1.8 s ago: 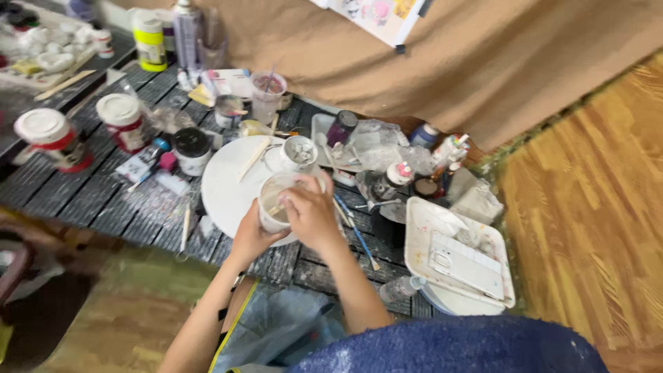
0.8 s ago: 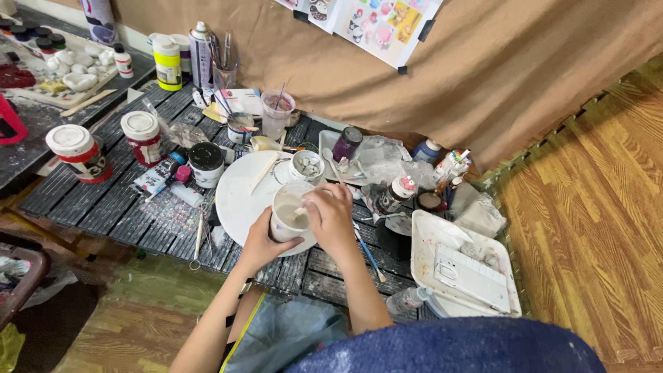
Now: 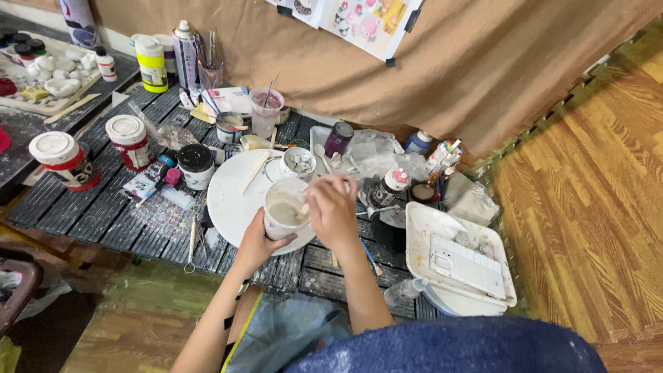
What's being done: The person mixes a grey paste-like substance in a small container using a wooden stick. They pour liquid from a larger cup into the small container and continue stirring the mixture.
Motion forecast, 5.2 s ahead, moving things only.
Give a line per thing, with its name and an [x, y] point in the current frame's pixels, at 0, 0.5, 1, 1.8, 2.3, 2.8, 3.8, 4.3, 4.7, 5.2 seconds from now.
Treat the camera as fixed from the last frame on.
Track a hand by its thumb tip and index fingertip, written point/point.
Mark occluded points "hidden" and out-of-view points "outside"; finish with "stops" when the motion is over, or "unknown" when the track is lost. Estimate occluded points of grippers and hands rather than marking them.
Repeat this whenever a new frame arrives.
flat wooden stirring stick: [305, 209] [308, 205] [284, 210] [302, 185] [298, 181] [291, 140] [322, 176] [343, 169] [336, 165] [327, 163]
left hand: [296, 236]/[277, 203] [295, 236]/[276, 203] [294, 234]/[276, 201] [293, 237]/[275, 204] [293, 238]/[274, 205] [294, 239]/[277, 205] [289, 242]/[270, 202] [290, 239]/[272, 205] [285, 246]/[284, 212] [283, 240]/[282, 218]
right hand: [310, 195]/[309, 198] [310, 196]/[308, 198] [300, 200]/[298, 201] [307, 187]/[306, 190] [301, 199]/[300, 197] [295, 202]/[294, 202] [350, 221]/[344, 219] [359, 218]/[353, 217] [350, 225]/[348, 221] [346, 225]/[345, 223]

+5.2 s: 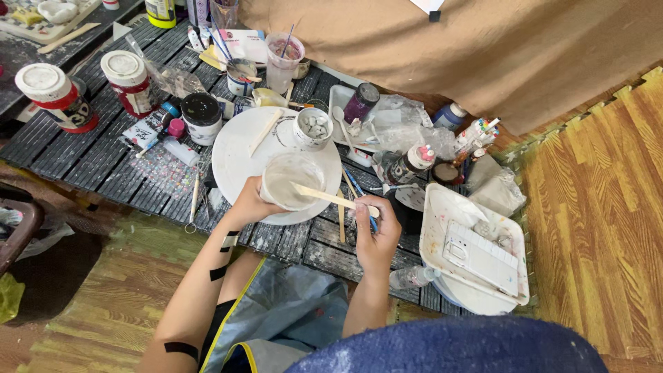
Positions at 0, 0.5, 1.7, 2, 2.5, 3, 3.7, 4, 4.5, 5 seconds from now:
large translucent plastic cup: [291, 183] [297, 181] [274, 163] [261, 157] [262, 164] [240, 168] [238, 157] [237, 154] [244, 151] [251, 155]
small white container of grey paste: [313, 126] [313, 126] [313, 126] [313, 126] [316, 159] [268, 233] [290, 203] [271, 199] [285, 203] [279, 207]
flat wooden stirring stick: [335, 199] [334, 192] [296, 194] [317, 155] stops
left hand: [291, 210]/[292, 186] [313, 218]/[271, 171] [290, 189]/[260, 156] [276, 180]/[249, 149] [280, 190]/[251, 157] [272, 184]/[247, 160] [236, 182]/[212, 141] [233, 178]/[212, 137] [233, 173]/[220, 132] [231, 171]/[228, 130]
right hand: [360, 204]/[360, 202] [368, 198]/[365, 194] [307, 193]/[311, 189] [322, 169]/[351, 167] [306, 152]/[352, 128] [275, 207]/[319, 184] [284, 187]/[327, 170] [263, 191]/[301, 163] [274, 200]/[306, 163] [266, 206]/[298, 160]

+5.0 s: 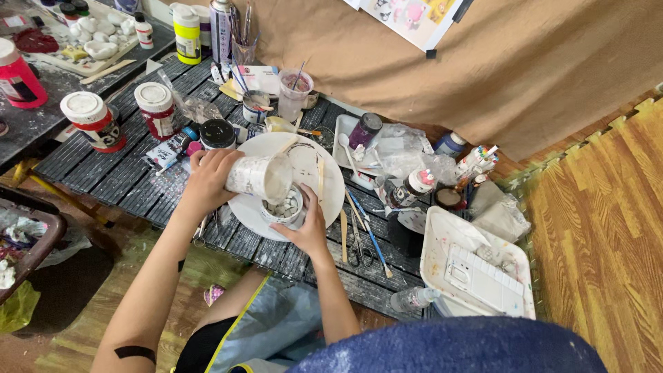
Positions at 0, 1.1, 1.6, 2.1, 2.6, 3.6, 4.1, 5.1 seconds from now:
large translucent plastic cup: [260, 177] [259, 178] [261, 177] [262, 174] [245, 116] [246, 129] [244, 129] [217, 130]
left hand: [240, 191]/[241, 153] [229, 183]/[241, 151] [229, 184]/[244, 151] [244, 188]/[245, 150] [266, 151]/[240, 117] [264, 160]/[237, 135] [259, 170]/[227, 137] [238, 155]/[214, 131]
right hand: [271, 225]/[303, 183] [272, 225]/[298, 185] [273, 226]/[299, 186] [273, 224]/[299, 185] [281, 228]/[302, 186] [288, 233]/[303, 188] [318, 204]/[328, 179] [328, 202]/[335, 198]

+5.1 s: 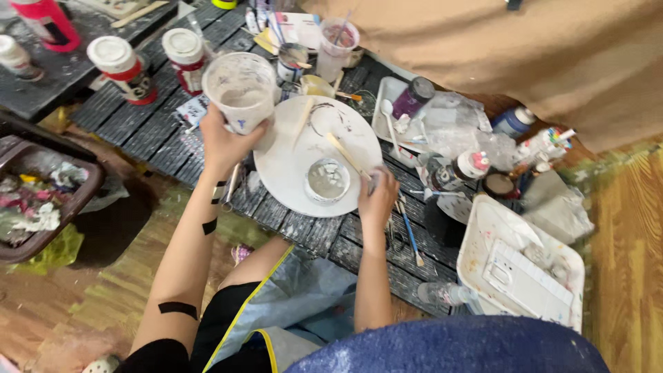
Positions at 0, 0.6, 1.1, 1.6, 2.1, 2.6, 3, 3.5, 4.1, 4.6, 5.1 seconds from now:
large translucent plastic cup: [241, 91] [157, 136] [169, 124] [174, 128] stops
flat wooden stirring stick: [347, 154] [351, 161] [380, 184] [350, 179] [349, 184] [360, 174] [361, 176] [346, 198] stops
left hand: [265, 121]/[239, 91] [191, 153]/[148, 139] [209, 146]/[143, 122] [338, 210]/[313, 155] [341, 207]/[322, 157] stops
right hand: [362, 176]/[371, 172] [379, 176]/[380, 170] [419, 192]/[413, 185] [358, 192]/[351, 191] [362, 197]/[355, 195] [382, 189]/[369, 189] [385, 197]/[373, 192] [362, 221]/[351, 218] [350, 206]/[347, 211] [366, 203]/[356, 206] [363, 190]/[352, 193]

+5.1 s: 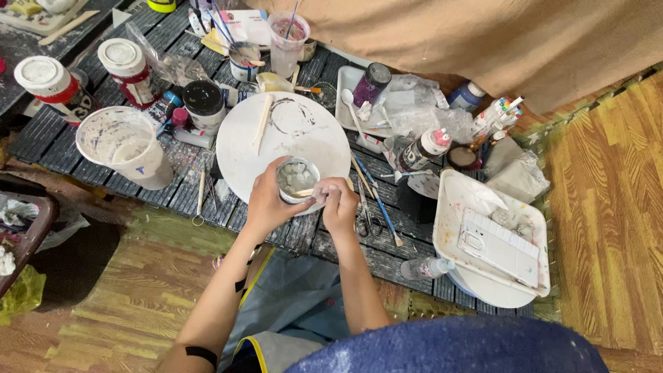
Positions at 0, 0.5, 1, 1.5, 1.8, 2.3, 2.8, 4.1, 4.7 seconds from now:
flat wooden stirring stick: [310, 192] [299, 194] [316, 183] [317, 183] [319, 180] [319, 177] [323, 179] [309, 178] [313, 166]
right hand: [334, 181]/[324, 185] [304, 206]/[301, 208] [334, 173]/[328, 177] [350, 179]/[336, 182] [356, 179]/[343, 180] [354, 165]/[342, 172] [369, 180]/[355, 182] [344, 169]/[333, 177] [327, 167]/[325, 161]

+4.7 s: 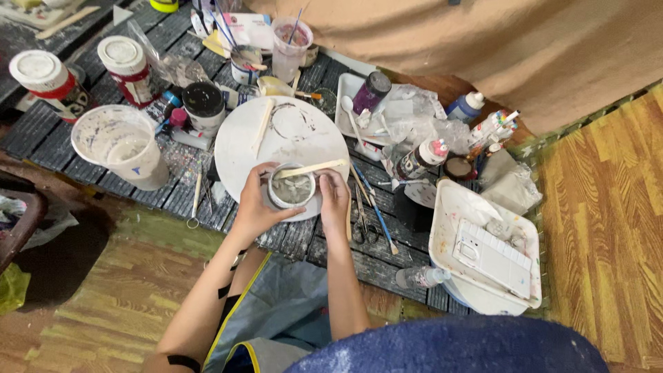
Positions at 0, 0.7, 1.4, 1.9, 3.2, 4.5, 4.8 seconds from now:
flat wooden stirring stick: [311, 168] [311, 168] [311, 168] [311, 168] [311, 168] [301, 196] [329, 190]
left hand: [302, 210]/[274, 166] [303, 210]/[271, 172] [299, 211]/[271, 177] [302, 209]/[273, 179] [304, 208]/[276, 171] stops
right hand: [324, 174]/[322, 168] [316, 185]/[317, 181] [311, 196]/[316, 193] [314, 188]/[319, 191] [308, 188]/[316, 169] [320, 189]/[310, 193] [352, 186]/[341, 189]

